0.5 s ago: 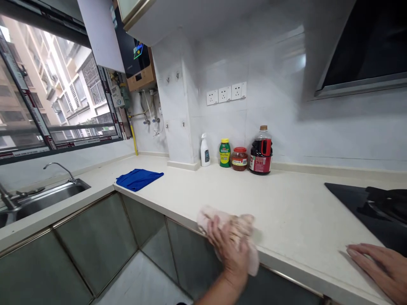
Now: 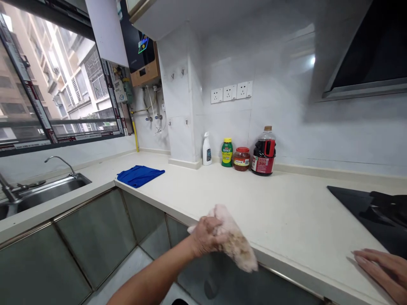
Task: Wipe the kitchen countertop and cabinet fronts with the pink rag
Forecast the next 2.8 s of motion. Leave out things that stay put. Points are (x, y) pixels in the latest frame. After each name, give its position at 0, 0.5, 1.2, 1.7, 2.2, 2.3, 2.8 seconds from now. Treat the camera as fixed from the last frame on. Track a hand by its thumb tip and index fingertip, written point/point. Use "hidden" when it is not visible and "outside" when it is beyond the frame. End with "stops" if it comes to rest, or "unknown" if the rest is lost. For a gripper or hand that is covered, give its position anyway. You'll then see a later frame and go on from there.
pink rag: (229, 238) (167, 204) (287, 268) (283, 270) (189, 212) (200, 219) (364, 287)
left hand: (225, 251)/(224, 238) (160, 212)/(167, 197) (284, 266)/(291, 254) (272, 264)/(279, 257) (182, 218)/(189, 204) (194, 224)/(201, 210) outside/(364, 274)

